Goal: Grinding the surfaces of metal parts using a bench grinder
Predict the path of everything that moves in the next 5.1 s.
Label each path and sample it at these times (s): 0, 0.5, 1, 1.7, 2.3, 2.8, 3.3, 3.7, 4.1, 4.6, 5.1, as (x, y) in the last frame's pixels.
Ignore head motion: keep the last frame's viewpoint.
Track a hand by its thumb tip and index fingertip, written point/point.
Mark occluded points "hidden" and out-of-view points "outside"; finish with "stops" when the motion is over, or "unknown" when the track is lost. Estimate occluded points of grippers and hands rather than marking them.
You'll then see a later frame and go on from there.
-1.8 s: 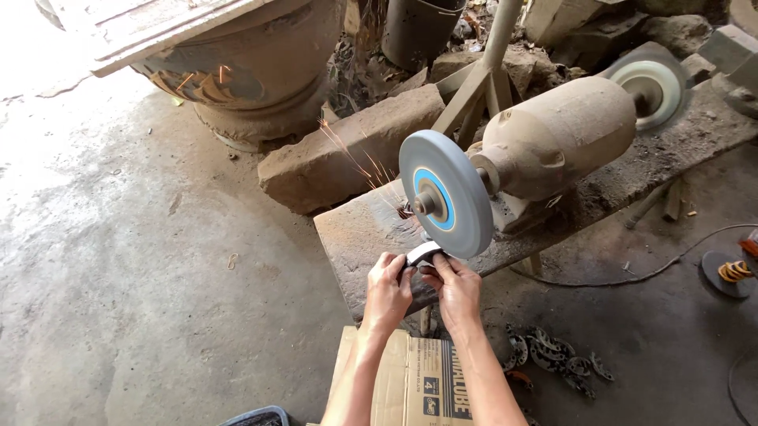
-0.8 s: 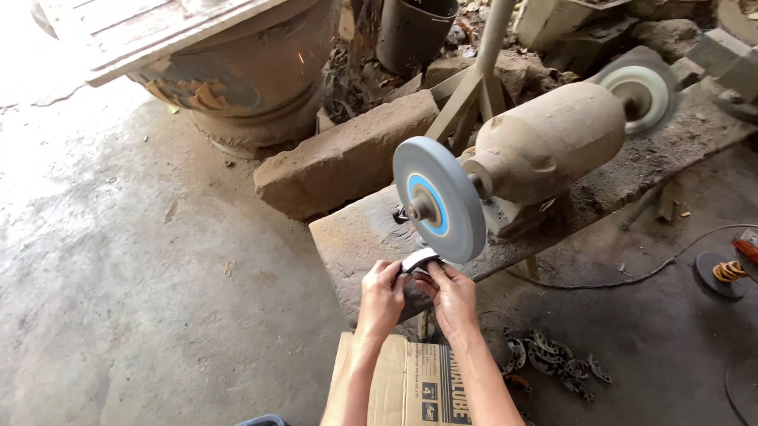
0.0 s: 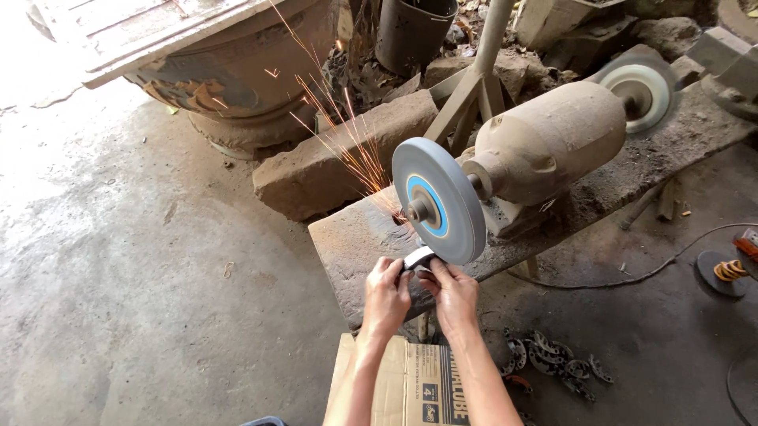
curved metal clutch shoe: (417, 257) (408, 262) (419, 257) (424, 263) (445, 267) (418, 263) (457, 267) (430, 268) (424, 269) (444, 266) (419, 266)
left hand: (409, 272)/(406, 270) (394, 278)/(391, 277) (409, 272)/(407, 272) (413, 279)/(408, 269) (440, 266)/(439, 266) (407, 279)/(410, 278) (439, 267)/(442, 272) (425, 284)/(429, 290) (410, 286)/(408, 273) (434, 272)/(436, 258) (404, 286)/(404, 275)
right hand: (432, 260)/(430, 260) (420, 263)/(416, 264) (432, 259)/(429, 259) (435, 263)/(433, 262) (464, 254)/(465, 253) (427, 260)/(425, 258) (468, 268)/(465, 270) (442, 261)/(442, 261) (436, 271)/(433, 265) (464, 263)/(462, 266) (431, 267)/(430, 265)

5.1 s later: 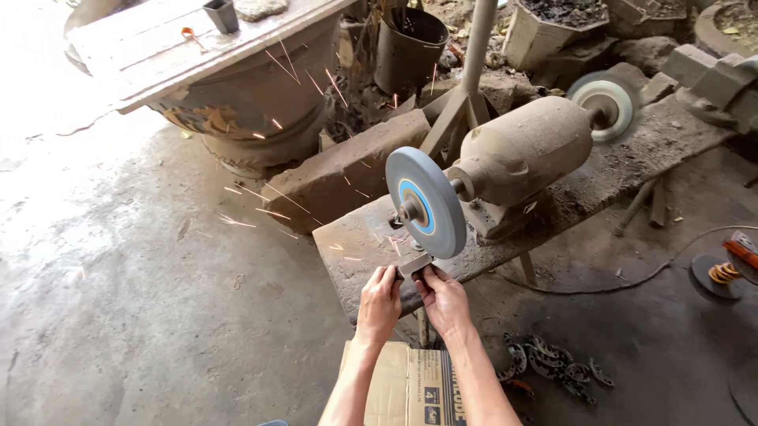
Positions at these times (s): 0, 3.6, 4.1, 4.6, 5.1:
curved metal clutch shoe: (413, 264) outside hidden hidden hidden
curved metal clutch shoe: hidden hidden hidden (558, 346) (464, 265)
right hand: (425, 265)/(424, 264) outside (525, 379)/(529, 372) (563, 341)/(571, 356) (468, 264)/(468, 257)

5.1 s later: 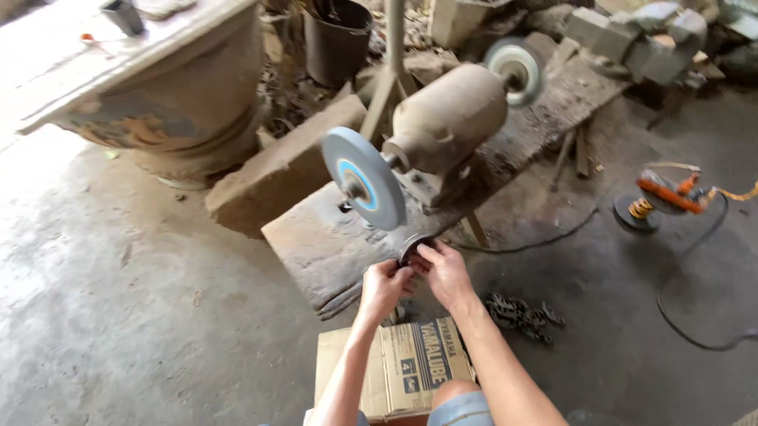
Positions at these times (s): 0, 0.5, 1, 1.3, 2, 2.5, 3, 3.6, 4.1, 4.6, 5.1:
curved metal clutch shoe: (412, 247) (385, 238) (385, 236) (376, 237) (385, 238) (384, 242) (390, 241) (395, 243) (362, 242) stops
left hand: (410, 269)/(410, 274) (381, 247)/(380, 243) (382, 236)/(381, 233) (375, 240)/(372, 235) (381, 237)/(379, 233) (383, 245)/(384, 244) (384, 244)/(381, 240) (390, 240)/(389, 237) (355, 258)/(354, 249) (371, 256)/(373, 250) (362, 256)/(366, 253)
right hand: (416, 246)/(416, 239) (401, 232)/(400, 232) (403, 231)/(404, 234) (394, 232)/(395, 234) (403, 232)/(403, 235) (402, 231)/(402, 232) (403, 230)/(402, 230) (408, 228)/(409, 229) (373, 242)/(372, 239) (383, 238)/(381, 237) (378, 237)/(377, 240)

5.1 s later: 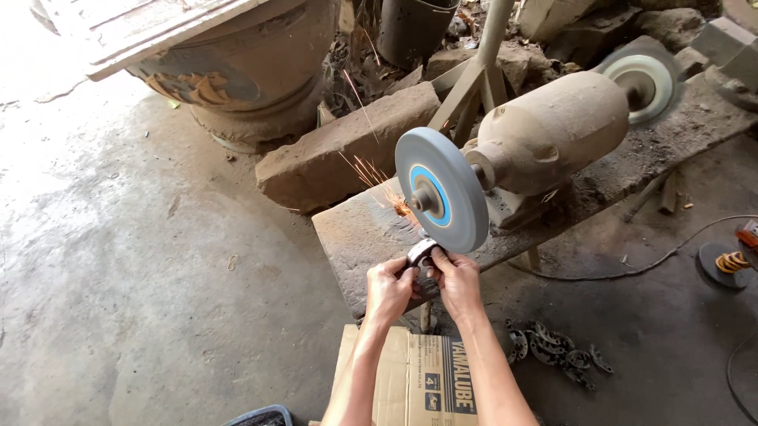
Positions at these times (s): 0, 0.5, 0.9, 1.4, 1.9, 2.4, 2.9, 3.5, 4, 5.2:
left hand: (413, 268)/(417, 266) (406, 267)/(408, 260) (425, 272)/(429, 268) (421, 267)/(425, 263) (411, 269)/(414, 261) (412, 266)/(413, 257) (405, 267)/(405, 255) (415, 270)/(418, 262) stops

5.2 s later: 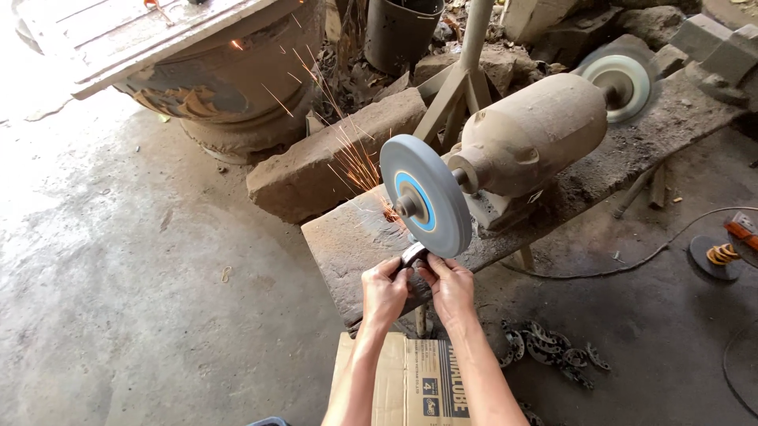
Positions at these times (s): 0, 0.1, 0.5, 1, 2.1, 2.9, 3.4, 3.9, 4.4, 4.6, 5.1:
curved metal clutch shoe: (413, 254) (413, 255) (412, 258) (414, 257) (422, 257) (441, 261) (442, 262) (414, 257) (425, 257) (441, 260) (443, 263)
left hand: (404, 270)/(406, 263) (404, 271)/(406, 262) (401, 273)/(402, 263) (405, 271)/(408, 262) (413, 267)/(412, 262) (433, 261)/(434, 258) (437, 261)/(439, 257) (405, 269)/(405, 262) (427, 263)/(429, 263) (437, 259)/(439, 259) (439, 259)/(441, 262)
right hand: (428, 252)/(427, 254) (427, 252)/(426, 253) (426, 256)/(424, 255) (430, 254)/(427, 254) (440, 256)/(439, 255) (457, 249)/(456, 247) (460, 248)/(459, 248) (429, 258)/(427, 256) (448, 251)/(445, 252) (461, 248)/(459, 249) (464, 247)/(462, 248)

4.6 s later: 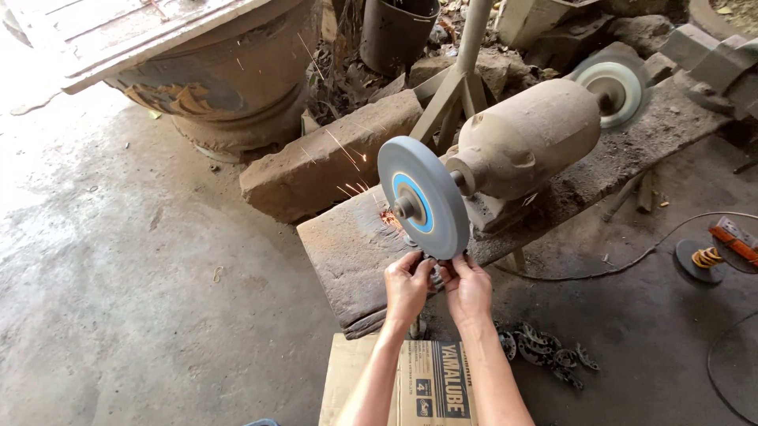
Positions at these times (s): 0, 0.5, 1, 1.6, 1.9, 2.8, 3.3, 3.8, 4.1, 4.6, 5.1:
curved metal clutch shoe: (435, 262) (437, 264) (409, 259) (425, 259) (432, 263) (415, 256) (416, 257) (421, 258) (414, 257) (406, 258) (429, 263)
left hand: (431, 260)/(433, 260) (433, 260)/(435, 263) (403, 271)/(406, 271) (423, 264)/(424, 262) (427, 260)/(429, 264) (415, 268)/(418, 272) (414, 269)/(415, 266) (415, 267)/(416, 261) (413, 269)/(416, 266) (398, 271)/(400, 262) (428, 263)/(430, 258)
right hand: (455, 249)/(452, 251) (458, 249)/(456, 250) (425, 256)/(423, 257) (445, 251)/(443, 252) (452, 247)/(450, 247) (435, 253)/(434, 252) (434, 251)/(434, 250) (440, 255)/(438, 254) (432, 253)/(429, 252) (420, 255)/(417, 252) (449, 253)/(447, 255)

